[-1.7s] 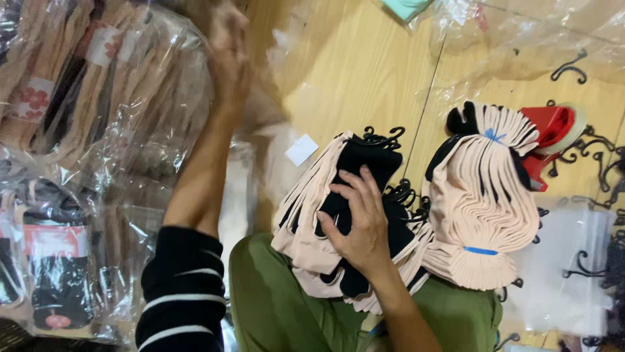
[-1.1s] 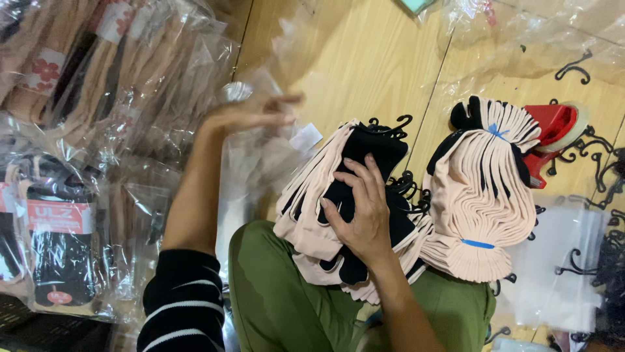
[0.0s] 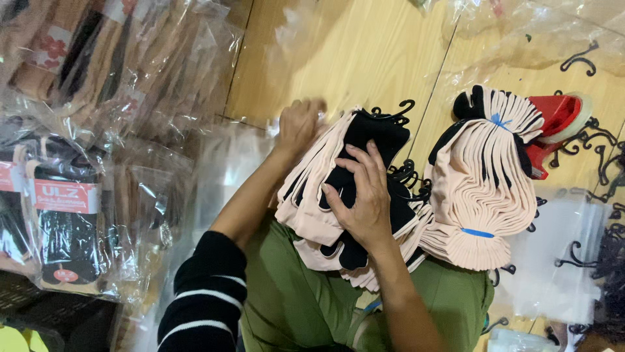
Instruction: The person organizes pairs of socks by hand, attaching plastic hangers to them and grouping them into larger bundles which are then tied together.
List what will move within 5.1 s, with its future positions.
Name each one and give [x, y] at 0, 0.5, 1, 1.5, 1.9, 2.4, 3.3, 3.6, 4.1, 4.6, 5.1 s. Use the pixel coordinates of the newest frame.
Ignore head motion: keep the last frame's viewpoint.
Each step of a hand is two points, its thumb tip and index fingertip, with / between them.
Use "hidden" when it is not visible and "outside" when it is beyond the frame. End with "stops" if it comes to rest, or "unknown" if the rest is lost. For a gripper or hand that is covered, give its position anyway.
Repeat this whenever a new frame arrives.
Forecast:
large stack of socks on hangers: [340, 176] [338, 178] [340, 178] [343, 180] [346, 178] [343, 178] [289, 142] [218, 110] [211, 107] stops
small stack of socks on hangers: [366, 233] [366, 233] [366, 233] [366, 233] [366, 233] [366, 233] [329, 194] [276, 151] [278, 142] [275, 150] [279, 145]
medium stack of socks on hangers: [408, 240] [408, 240] [408, 240] [408, 240] [408, 240] [408, 240] [374, 205] [331, 160] [338, 161] [339, 164] [351, 172]
bundle of beige and black socks: [486, 178] [486, 178] [486, 178] [486, 178] [486, 178] [486, 178] [486, 178] [486, 178] [486, 178] [470, 153] [430, 214]
clear plastic bag with white label: [303, 132] [303, 132] [303, 132] [303, 132] [264, 189] [205, 275] hidden hidden hidden hidden hidden
left hand: [330, 129]/[318, 107] [276, 203]/[282, 182] [209, 292]/[184, 284] [268, 165]/[263, 145] [302, 144]/[301, 142] [219, 311]/[187, 271] [310, 148]/[268, 111] [233, 115]/[203, 95] [300, 193]/[292, 150] [353, 212]/[365, 200] [319, 195]/[331, 184]
right hand: [323, 186]/[337, 163] [324, 184]/[337, 163] [325, 185]/[338, 169] [326, 188]/[338, 168] [324, 186]/[337, 165] [323, 187]/[334, 170] [343, 222]/[381, 205] [312, 186]/[345, 162] [316, 195]/[337, 171] [404, 215]/[415, 180] [344, 207]/[360, 194]

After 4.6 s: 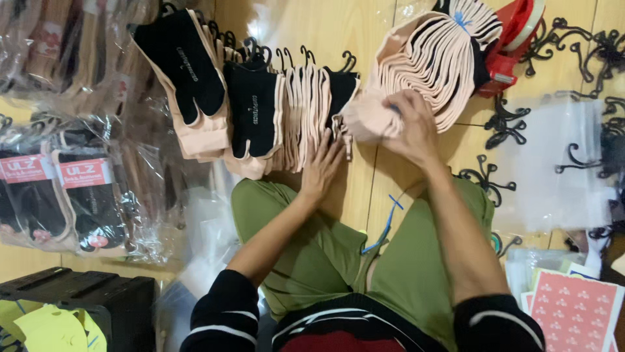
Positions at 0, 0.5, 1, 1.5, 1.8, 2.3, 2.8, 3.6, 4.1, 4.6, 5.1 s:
large stack of socks on hangers: [187, 83] [187, 83] [187, 83] [187, 83] [187, 83] [187, 83] [187, 83] [187, 83] [188, 81] [192, 78] [196, 105]
small stack of socks on hangers: [254, 115] [254, 108] [249, 114] [245, 108] [247, 108] [253, 119] [263, 115] [266, 105] [258, 114] stops
medium stack of socks on hangers: [312, 115] [317, 111] [316, 109] [316, 111] [317, 112] [322, 118] [340, 116] [315, 123] [317, 125] [307, 119] [309, 116]
bundle of beige and black socks: [428, 73] [409, 146] stops
blue tie strip: hidden [358, 117] [358, 117] [358, 117] [358, 117] [358, 117] [358, 117] [358, 117] [358, 117] [358, 117] [345, 136]
left hand: [337, 159]/[346, 145] [291, 136]/[298, 123] [273, 122]/[275, 107] [261, 122]/[259, 105] [270, 131]/[260, 105] [286, 138]/[288, 107] [310, 130]/[305, 100] [269, 114]/[251, 81] [207, 99]/[166, 92] [195, 105]/[166, 81] [324, 167]/[329, 135]
right hand: [381, 147]/[380, 110] [321, 149]/[333, 134] [290, 125]/[322, 101] [293, 114]/[321, 70] [282, 100]/[321, 59] [315, 109]/[331, 71] [352, 112]/[351, 82] [310, 118]/[341, 89] [303, 118]/[343, 101] [320, 125]/[339, 113] [354, 150]/[353, 155]

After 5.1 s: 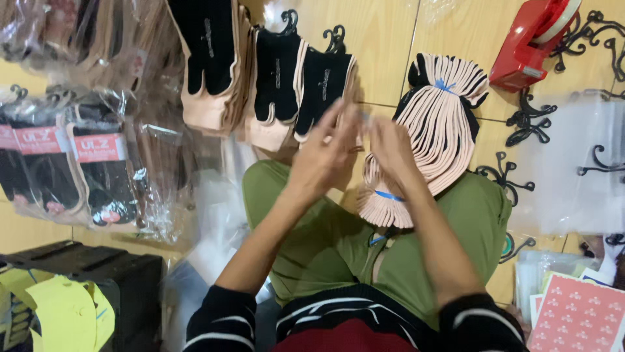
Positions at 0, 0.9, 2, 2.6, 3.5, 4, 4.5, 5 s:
bundle of beige and black socks: [430, 137] [430, 137] [430, 137] [419, 144] [420, 141] [413, 148] [403, 151] [414, 151]
teal-handled scissors: [506, 244] [504, 238] [520, 246] [393, 232] [394, 232] [464, 148] [447, 131] [474, 146]
blue tie strip: [365, 121] [89, 259] stops
blue tie strip: [377, 240] hidden [86, 335] [85, 337] [85, 337] hidden hidden hidden
left hand: [342, 152]/[350, 119] [343, 221]/[351, 204] [128, 321]/[125, 304] [393, 200]/[399, 192] [385, 205]/[380, 203] [420, 122]/[432, 110] [424, 110]/[426, 98] [414, 126]/[408, 120]
right hand: [372, 137]/[371, 143] [507, 252]/[503, 251] [487, 259]/[486, 242] [388, 233]/[378, 239] [390, 227]/[381, 242] [454, 147]/[436, 156] [431, 130]/[419, 152] [455, 145]/[447, 161]

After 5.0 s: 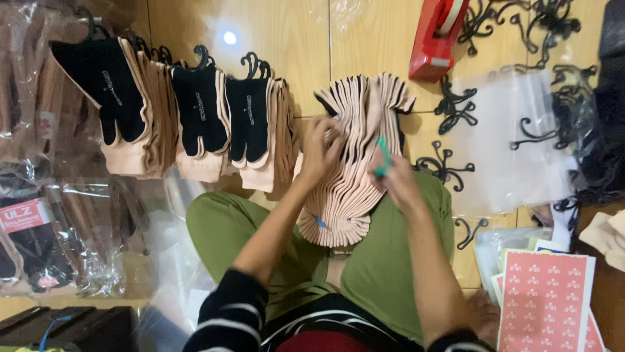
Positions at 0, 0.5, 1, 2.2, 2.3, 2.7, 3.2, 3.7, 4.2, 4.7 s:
bundle of beige and black socks: [352, 158] [349, 161] [349, 171] [371, 169] [368, 170] [373, 172] [367, 183] [370, 181] [371, 174] [371, 174]
teal-handled scissors: [382, 152] [477, 214] [490, 273] [504, 190] stops
pair of beige and black toe socks: hidden hidden hidden [366, 166] [364, 167] [380, 166] [376, 173] [370, 179] [368, 215] [366, 219]
left hand: [342, 136]/[335, 131] [298, 217]/[285, 193] [312, 218]/[302, 191] [357, 149]/[362, 152] [359, 165]/[347, 155] [371, 220]/[356, 180] [395, 199]/[404, 180] [366, 169]/[383, 167] [359, 197]/[361, 193] [368, 192]/[361, 201]
right hand: [377, 150]/[376, 165] [473, 223]/[483, 226] [474, 276]/[490, 288] [366, 152]/[382, 116] [363, 153]/[378, 116] [416, 92]/[404, 77] [412, 111]/[412, 100] [408, 117]/[409, 100] [396, 230]/[386, 218] [417, 184]/[424, 182]

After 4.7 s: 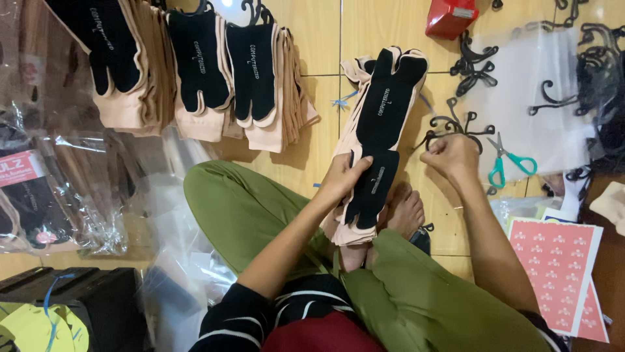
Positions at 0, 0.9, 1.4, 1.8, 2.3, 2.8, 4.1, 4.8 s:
pair of beige and black toe socks: [369, 188] [359, 199] [325, 97] [325, 94] [325, 94] [325, 94] hidden hidden
pair of beige and black toe socks: [387, 106] [387, 106] [376, 142] [369, 169] [365, 188] [367, 184] [322, 96] [322, 96]
pair of beige and black toe socks: hidden hidden hidden [392, 94] [392, 94] [392, 94] [366, 170] [364, 186]
black plastic hanger: [432, 139] [366, 173] [329, 40] stops
black plastic hanger: hidden hidden hidden [480, 130] [463, 125] [385, 138] [340, 38] [340, 38]
black plastic hanger: hidden hidden hidden hidden hidden [474, 133] [474, 133] [461, 137]
left hand: [372, 160]/[364, 170] [350, 196]/[330, 164] [321, 113]/[308, 92] [362, 128]/[382, 136] [360, 169]/[362, 165] [380, 160]/[368, 168] [364, 124]/[379, 145] [369, 153]/[367, 158]
right hand: [424, 154]/[431, 152] [368, 178]/[358, 167] [423, 66]/[421, 50] [397, 152]/[402, 151] [458, 132]/[465, 127] [399, 146]/[382, 138] [393, 163]/[394, 165] [446, 154]/[453, 154]

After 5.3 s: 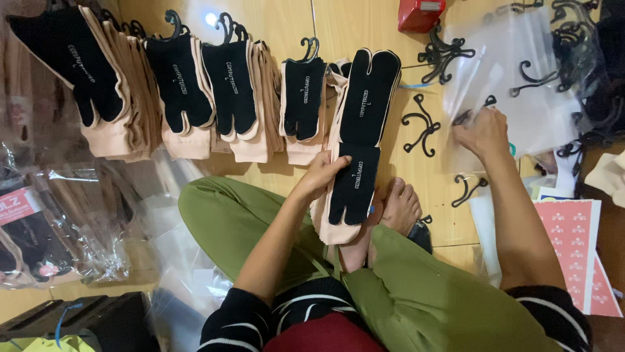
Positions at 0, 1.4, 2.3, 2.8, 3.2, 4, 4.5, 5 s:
pair of beige and black toe socks: [352, 191] [361, 182] [303, 103] [303, 103] [303, 103] hidden hidden hidden
pair of beige and black toe socks: [367, 100] [367, 100] [358, 141] [352, 190] [361, 187] [293, 102] stops
pair of beige and black toe socks: hidden hidden hidden [373, 98] [373, 98] [356, 138] [352, 184] [354, 183]
black plastic hanger: [474, 112] [368, 137] [308, 45] [308, 45] [308, 45] hidden hidden hidden
black plastic hanger: [422, 142] [422, 142] [422, 142] [426, 141] [375, 142] [298, 40] stops
black plastic hanger: [469, 189] [469, 189] [469, 189] [469, 189] [469, 189] [469, 189] [469, 189] [373, 127]
left hand: [353, 159]/[349, 164] [369, 143]/[363, 159] [320, 128]/[318, 105] [351, 170]/[351, 170] [368, 160]/[358, 173] [289, 115]/[285, 120] [361, 155]/[359, 158] [363, 152]/[357, 163]
right hand: [448, 128]/[465, 122] [374, 140]/[363, 141] [394, 81]/[394, 72] [418, 148]/[427, 153] [373, 141]/[378, 134] [370, 72]/[373, 40] [369, 204]/[367, 194] [386, 132]/[382, 115]

